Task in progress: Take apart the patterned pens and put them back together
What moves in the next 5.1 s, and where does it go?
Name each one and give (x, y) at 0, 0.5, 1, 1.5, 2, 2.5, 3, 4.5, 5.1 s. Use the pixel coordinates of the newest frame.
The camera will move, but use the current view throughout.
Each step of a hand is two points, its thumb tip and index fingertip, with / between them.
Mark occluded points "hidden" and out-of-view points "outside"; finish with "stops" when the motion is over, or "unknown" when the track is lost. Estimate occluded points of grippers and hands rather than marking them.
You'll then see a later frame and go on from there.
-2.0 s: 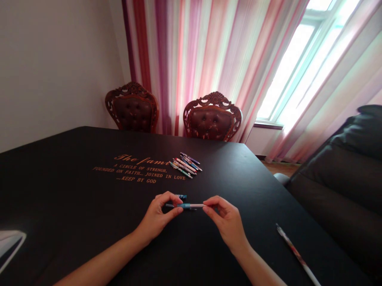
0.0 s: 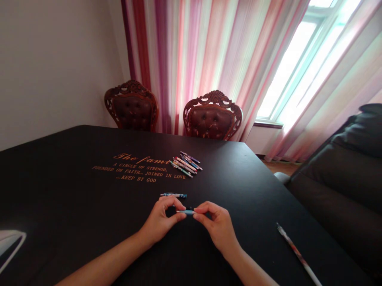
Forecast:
light blue pen grip section: (187, 212) (187, 213) (205, 198) stops
thin black ink refill: (187, 207) (187, 207) (187, 207) (187, 207) (178, 207) (198, 193) (198, 196) (209, 207) (209, 207)
left hand: (185, 215)/(183, 213) (188, 216)/(185, 215) (166, 187)/(167, 185) (167, 193)/(168, 189) (167, 192)/(169, 189) (168, 192)/(169, 188) (169, 195)/(171, 191) (173, 196)/(174, 192) (174, 197)/(176, 194)
right hand: (195, 215)/(196, 215) (193, 215)/(194, 216) (213, 200)/(213, 200) (212, 204)/(211, 203) (193, 210)/(190, 206) (214, 199)/(211, 200) (213, 198)/(210, 199) (215, 199)/(214, 198) (222, 209)/(223, 210)

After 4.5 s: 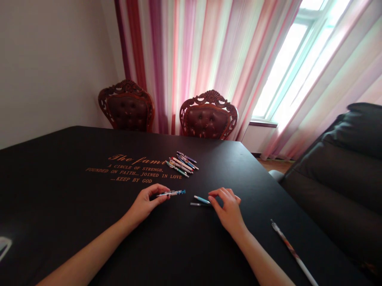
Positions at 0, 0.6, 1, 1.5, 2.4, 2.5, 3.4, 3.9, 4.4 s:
light blue pen grip section: (202, 199) (202, 199) (202, 199) (202, 199) (202, 199) (202, 199) (209, 192) (210, 192) (202, 197)
blue patterned pen barrel: (173, 193) (173, 195) (172, 195) (174, 197) (176, 203) (175, 201) (171, 195) stops
thin black ink refill: (203, 205) (204, 205) (199, 199) (200, 198) (194, 202) (193, 201) (191, 193) (191, 193) (190, 196)
left hand: (168, 196)/(170, 192) (170, 197)/(171, 194) (169, 198)/(171, 194) (169, 199)/(171, 195) (172, 206)/(172, 202) (172, 204)/(172, 201) (169, 197)/(169, 195) stops
right hand: (211, 197)/(210, 197) (217, 207)/(218, 208) (212, 203)/(214, 206) (214, 199)/(213, 202) (206, 201)/(206, 208) (204, 201)/(204, 208) (216, 195)/(214, 194) (217, 195)/(215, 194) (210, 199)/(208, 197)

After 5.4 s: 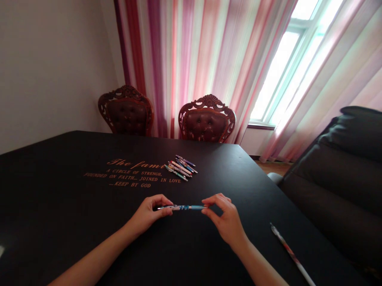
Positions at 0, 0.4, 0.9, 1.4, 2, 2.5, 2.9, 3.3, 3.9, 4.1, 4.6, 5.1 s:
light blue pen grip section: (196, 207) (197, 210) (196, 208) (196, 210) (195, 210) (197, 208) (201, 204) (200, 205) (199, 206) (195, 207) (226, 188) (316, 262)
blue patterned pen barrel: (174, 207) (176, 209) (175, 207) (175, 208) (175, 207) (176, 206) (181, 202) (179, 204) (179, 204) (177, 201) (208, 176) (290, 234)
left hand: (174, 210)/(173, 208) (175, 211)/(173, 209) (173, 210)/(172, 206) (174, 209)/(173, 206) (174, 210)/(173, 206) (173, 208)/(173, 198) (169, 198)/(171, 198) (167, 200)/(171, 202) (167, 200)/(168, 205) (166, 195)/(168, 202) (163, 191)/(171, 194) (166, 194)/(170, 196)
right hand: (203, 208)/(203, 206) (204, 205)/(207, 220) (205, 207)/(206, 217) (203, 208)/(204, 217) (202, 207)/(205, 222) (201, 208)/(201, 210) (206, 205)/(205, 206) (204, 206)/(202, 206) (203, 207)/(202, 208) (200, 209)/(200, 211) (227, 191)/(227, 192) (322, 269)/(319, 270)

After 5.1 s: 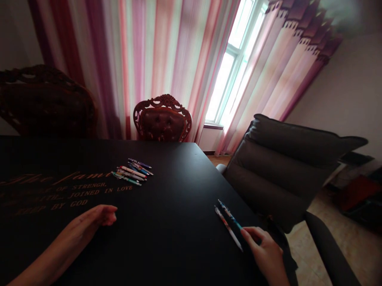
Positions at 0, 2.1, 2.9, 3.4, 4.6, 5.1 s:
light blue pen grip section: (239, 227) hidden hidden hidden (224, 226) (224, 226)
blue patterned pen barrel: (227, 211) hidden hidden hidden (217, 212) (217, 212)
white pen lower barrel with red ends: (133, 172) (133, 172) (132, 173) (141, 172) (139, 214) (139, 216)
white pen upper barrel with clip: hidden (110, 169) (123, 169) (127, 170) (120, 216) (120, 218)
left hand: (105, 209)/(114, 210) (99, 208)/(114, 215) (98, 207)/(114, 215) (101, 208)/(116, 216) (108, 216)/(111, 214) (108, 214)/(110, 224)
right hand: (243, 231)/(243, 232) (160, 197)/(153, 190) (143, 176)/(142, 180) (149, 171)/(148, 174) (147, 211)/(146, 222) (147, 213)/(148, 226)

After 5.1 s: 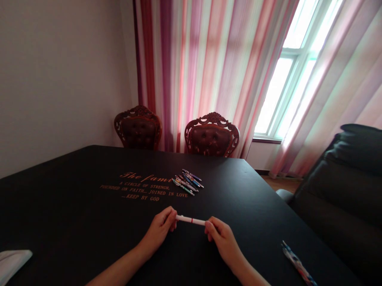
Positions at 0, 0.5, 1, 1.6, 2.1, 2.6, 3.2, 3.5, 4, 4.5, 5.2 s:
white pen lower barrel with red ends: (199, 222) (198, 228) (199, 222) (199, 223) (204, 220) (211, 223) (216, 226) (217, 226) (207, 225) (207, 225) (218, 227)
white pen upper barrel with clip: (184, 218) (182, 222) (182, 219) (182, 220) (181, 216) (179, 218) (181, 224) (179, 221) (177, 218) (172, 212) (174, 216)
black ink refill with translucent end: hidden hidden hidden hidden (191, 217) (197, 224) (203, 221) (203, 221) (201, 222) (202, 221) (204, 219)
small white pen plunger: hidden hidden hidden hidden hidden hidden (194, 212) (194, 212) (192, 196) (188, 225) (192, 223)
left hand: (178, 212)/(178, 221) (182, 221)/(180, 221) (182, 219)/(180, 220) (183, 220)/(180, 220) (180, 213)/(177, 221) (180, 215)/(178, 219) (182, 222)/(181, 223) (180, 222)/(180, 222) (178, 219)/(178, 217) (173, 212)/(172, 213) (175, 216)/(178, 210)
right hand: (206, 221)/(206, 235) (204, 224)/(205, 230) (205, 222)/(204, 224) (207, 221)/(204, 224) (212, 220)/(209, 222) (219, 220)/(218, 223) (214, 225)/(215, 229) (214, 226)/(215, 227) (196, 198)/(196, 198) (195, 226)/(194, 229) (218, 228)/(217, 229)

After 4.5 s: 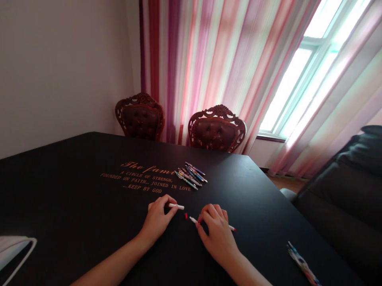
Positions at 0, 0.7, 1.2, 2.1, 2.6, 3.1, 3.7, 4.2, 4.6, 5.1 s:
white pen lower barrel with red ends: (230, 227) (224, 224) (213, 234) (227, 219) (223, 224) stops
black ink refill with translucent end: (207, 217) (208, 215) (196, 231) (199, 224) stops
left hand: (177, 206)/(176, 206) (179, 210)/(182, 204) (191, 229)/(194, 232) (187, 228)/(189, 226) (165, 193)/(168, 192) (162, 194)/(163, 194) (163, 195)/(166, 196) (176, 207)/(178, 202) (176, 204)/(177, 204) (179, 207)/(176, 205)
right hand: (200, 222)/(199, 224) (223, 224)/(222, 226) (214, 235)/(211, 236) (229, 222)/(226, 220) (229, 218)/(227, 216) (236, 215)/(232, 213) (223, 209)/(223, 211) (225, 208)/(225, 214) (229, 207)/(227, 211) (229, 207)/(228, 213)

